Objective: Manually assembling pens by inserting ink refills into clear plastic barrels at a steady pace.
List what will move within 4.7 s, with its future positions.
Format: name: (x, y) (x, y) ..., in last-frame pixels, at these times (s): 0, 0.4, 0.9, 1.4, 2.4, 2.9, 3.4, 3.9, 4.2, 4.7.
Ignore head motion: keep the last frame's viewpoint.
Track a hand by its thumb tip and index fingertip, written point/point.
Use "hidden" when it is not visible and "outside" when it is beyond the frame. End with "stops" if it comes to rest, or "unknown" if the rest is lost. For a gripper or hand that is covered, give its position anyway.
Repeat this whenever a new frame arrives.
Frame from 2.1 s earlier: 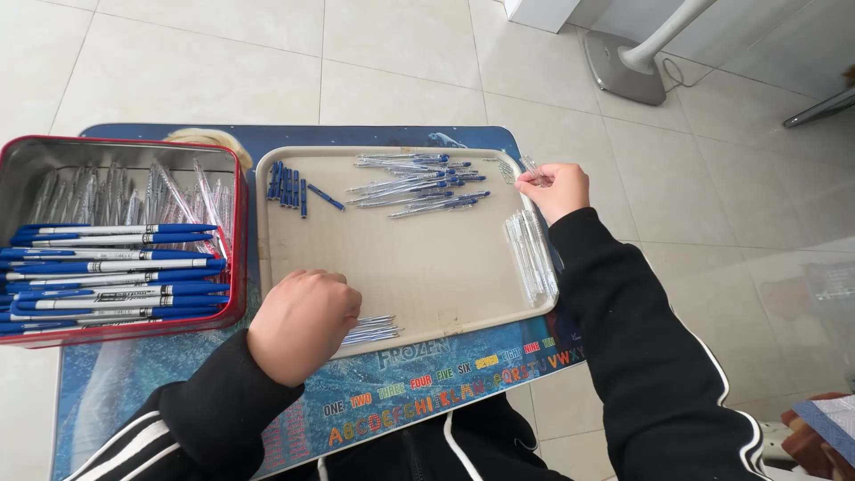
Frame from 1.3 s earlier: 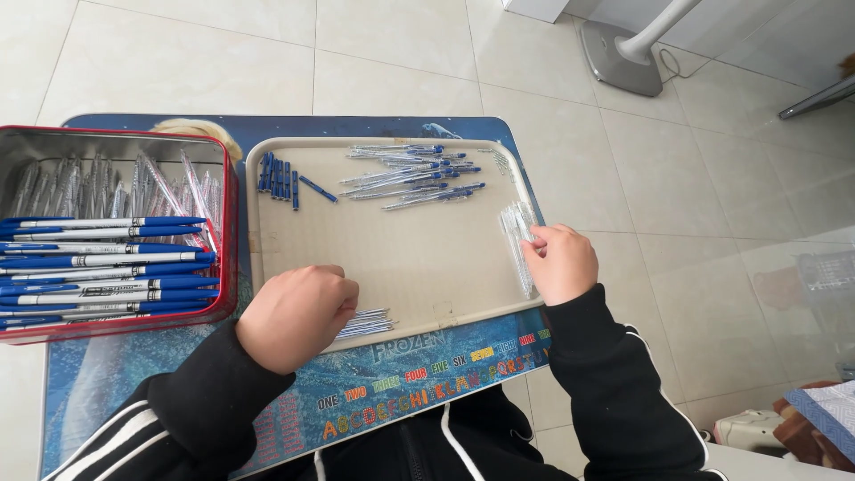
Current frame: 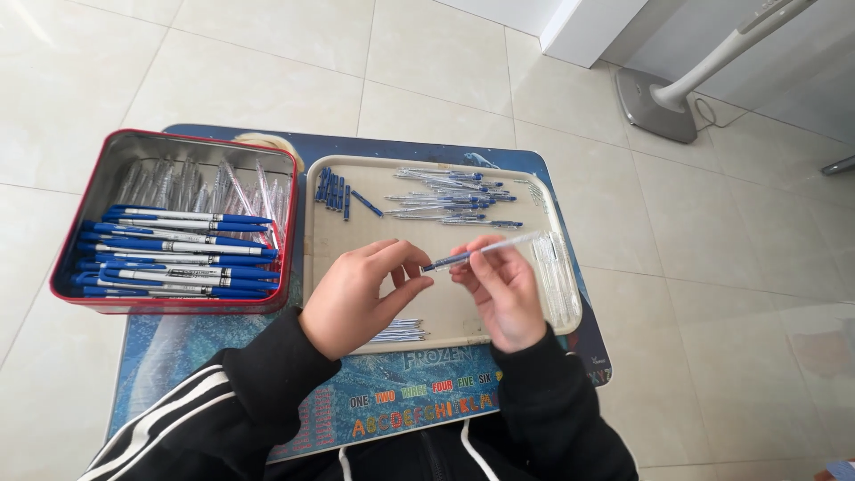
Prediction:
clear pen barrel: (489, 249) (491, 264) (498, 254) (510, 255) (503, 269) (578, 264) (510, 245) (615, 269) (604, 240) (591, 247)
blue pen cap: (448, 261) (449, 268) (427, 231) (371, 225) (359, 208) stops
thin ink refill: hidden hidden (444, 247) (471, 247) (449, 275) (439, 272) (398, 276) (391, 313) hidden hidden
left hand: (421, 281)/(428, 267) (432, 272)/(435, 266) (406, 235)/(407, 233) (370, 259)/(380, 248) (441, 276)/(455, 259) (428, 278)/(440, 273) (381, 274)/(387, 281) (387, 313)/(375, 317) (394, 306)/(380, 314) (392, 306)/(378, 315)
right hand: (475, 255)/(468, 249) (474, 269)/(472, 263) (496, 252)/(493, 246) (507, 251)/(502, 243) (475, 268)/(472, 269) (569, 259)/(557, 255) (486, 253)/(475, 244) (581, 266)/(583, 260) (582, 242)/(585, 236) (581, 201)/(587, 194)

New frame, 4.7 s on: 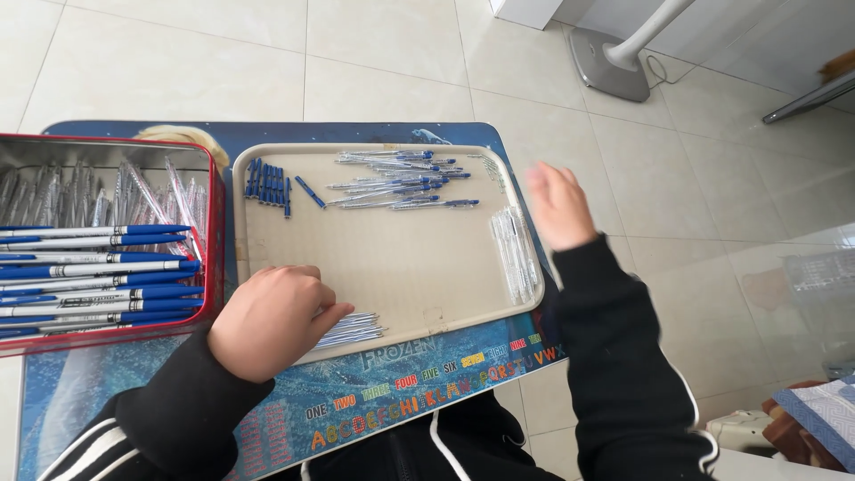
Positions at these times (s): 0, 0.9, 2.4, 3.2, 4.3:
clear pen barrel: (550, 220) (524, 237) hidden hidden hidden
clear pen barrel: (426, 206) (426, 206) (445, 267) (462, 254) hidden
blue pen cap: (462, 203) (462, 203) (395, 265) (303, 201) (301, 205)
left hand: (340, 309)/(327, 320) (340, 304)/(328, 317) (370, 265)/(371, 266) (308, 247)/(318, 217) (337, 274)/(339, 275)
right hand: (535, 173)/(541, 165) (521, 236)/(522, 223) (442, 258)/(422, 255) (465, 247)/(447, 249) (405, 274)/(403, 268)

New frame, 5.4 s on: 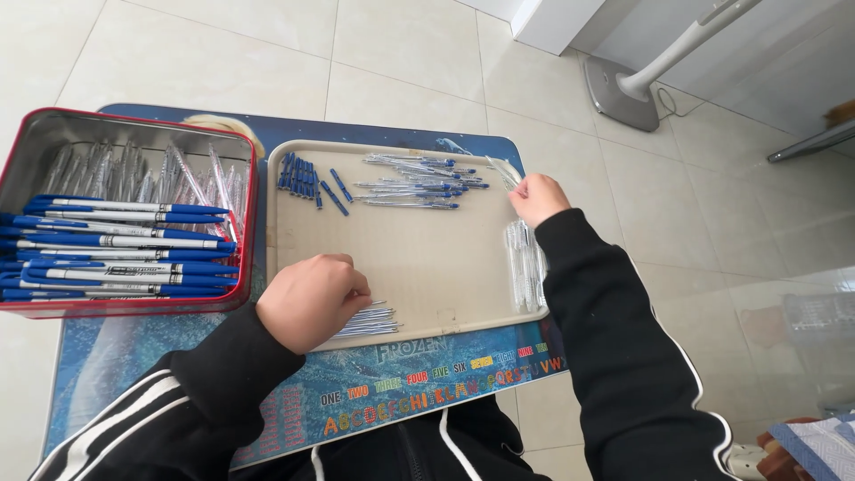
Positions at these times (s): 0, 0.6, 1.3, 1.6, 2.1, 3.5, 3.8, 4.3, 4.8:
clear pen barrel: (506, 175) (555, 234) hidden hidden hidden hidden hidden hidden hidden
clear pen barrel: (405, 204) (405, 204) (405, 204) (403, 204) (391, 229) (477, 226) (486, 226) (489, 226) (477, 246)
blue pen cap: (442, 206) (442, 206) (442, 206) hidden hidden (358, 204) (350, 219) (344, 195) (344, 201)
thin ink refill: hidden hidden hidden hidden hidden (423, 225) (440, 227) (424, 242) (406, 260)
left hand: (362, 298)/(362, 299) (363, 298)/(362, 298) (368, 299)/(364, 298) (370, 300)/(364, 300) (375, 286)/(371, 286) (355, 210)/(353, 202) (350, 245)/(356, 241) (362, 240)/(349, 217) (389, 234)/(412, 249)
right hand: (513, 198)/(518, 201) (562, 255)/(564, 242) (461, 241)/(466, 220) (425, 224)/(422, 205) (408, 240)/(409, 233) (475, 222)/(461, 217) (478, 221)/(466, 217) (480, 221)/(468, 219) (443, 245)/(438, 247)

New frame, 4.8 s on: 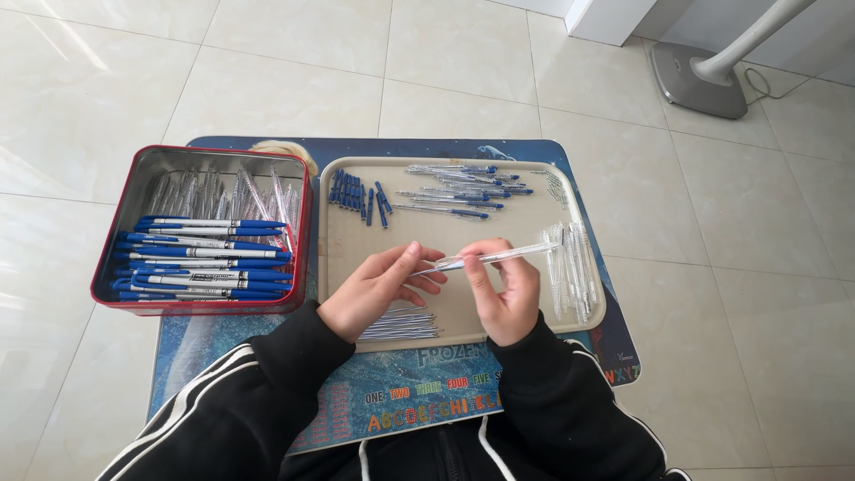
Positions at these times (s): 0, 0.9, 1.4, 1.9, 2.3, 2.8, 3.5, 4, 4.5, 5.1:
clear pen barrel: (497, 257) (489, 235) (496, 235) (578, 182) (578, 215) (579, 255) hidden hidden hidden hidden
thin ink refill: (434, 270) (420, 260) (397, 300) hidden hidden hidden hidden hidden hidden hidden
clear pen barrel: (438, 210) (438, 210) (438, 210) (438, 210) (438, 210) (438, 210) (424, 217) (467, 253) (491, 255) (501, 241)
blue pen cap: (470, 214) (470, 214) (470, 214) (470, 214) (470, 214) (470, 214) (453, 241) (439, 261) (447, 257) (388, 240)
left hand: (417, 245)/(443, 259) (410, 266)/(421, 262) (380, 301)/(382, 300) (390, 301)/(387, 306) (392, 304)/(388, 304) (391, 302)/(388, 301) (393, 300)/(388, 294) (426, 280)/(433, 254) (423, 261)/(420, 262) (389, 231)/(384, 231)
right hand: (469, 255)/(465, 257) (461, 253)/(456, 257) (467, 251)/(466, 245) (567, 208)/(566, 201) (582, 175)/(590, 170) (579, 278)/(583, 268) (455, 223)/(452, 218) (461, 256)/(456, 252) (472, 250)/(455, 248) (505, 231)/(489, 233)

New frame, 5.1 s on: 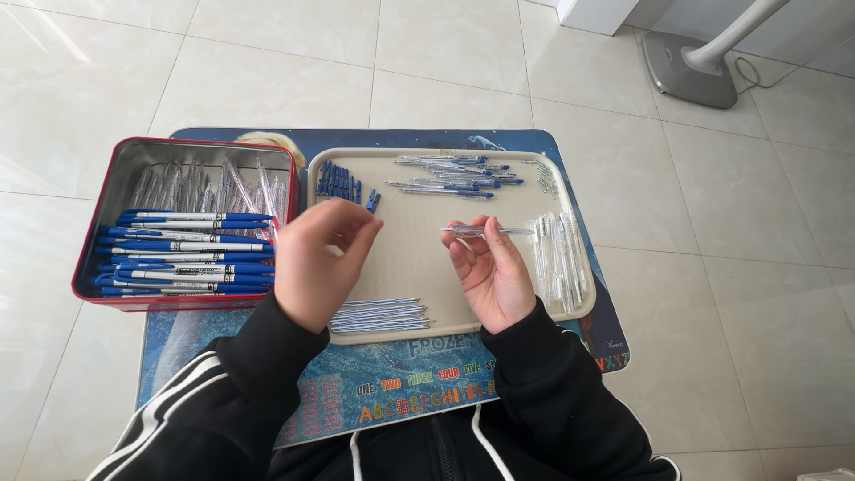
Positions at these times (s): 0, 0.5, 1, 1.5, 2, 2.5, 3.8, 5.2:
clear pen barrel: (489, 231) (496, 244) (529, 239) (459, 236) (561, 174) (572, 159) hidden hidden
blue pen cap: (376, 232) (333, 220) (333, 220) (333, 220) (333, 220) (333, 220) (333, 220) hidden
thin ink refill: hidden (434, 260) (405, 261) (388, 272) (388, 295) hidden hidden hidden
clear pen barrel: hidden hidden hidden hidden (437, 196) (437, 196) (433, 209) (480, 238)
blue pen cap: hidden hidden hidden hidden (473, 197) (473, 197) hidden (398, 230)
left hand: (376, 223)/(371, 223) (395, 239)/(394, 227) (406, 265)/(419, 260) (384, 275)/(383, 270) (385, 295)/(388, 295) (383, 297)/(387, 292) (388, 293)/(388, 289) (376, 221)/(379, 229)
right hand: (494, 222)/(478, 224) (466, 244)/(456, 252) (524, 229)/(502, 234) (438, 253)/(433, 250) (550, 199)/(552, 188) (578, 172)/(569, 192) (457, 219)/(451, 212) (467, 235)/(465, 228)

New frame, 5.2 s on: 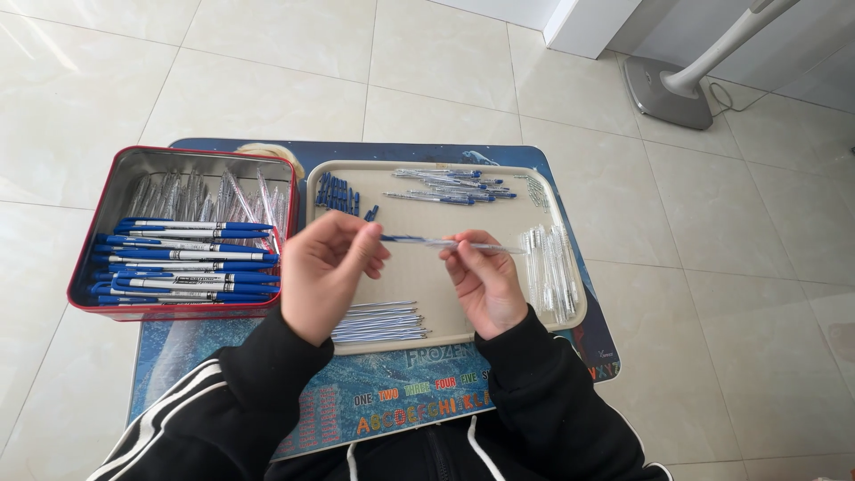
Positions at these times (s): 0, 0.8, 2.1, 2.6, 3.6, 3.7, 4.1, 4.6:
clear pen barrel: (478, 247) (490, 242) (476, 232) (553, 254) (566, 183) (580, 176) (569, 244) (552, 245)
blue pen cap: (398, 239) (351, 214) (352, 221) stops
thin ink refill: (438, 243) hidden (409, 258) (386, 297) hidden hidden hidden hidden
left hand: (379, 230)/(381, 238) (359, 254)/(367, 238) (403, 262)/(412, 258) (371, 297)/(371, 298) (377, 302)/(376, 305) stops
right hand: (464, 245)/(462, 238) (481, 236)/(479, 232) (446, 250)/(445, 246) (518, 251)/(519, 235) (550, 190)/(555, 197) (567, 183)/(564, 195) (579, 264)/(579, 255) (545, 243)/(552, 233)

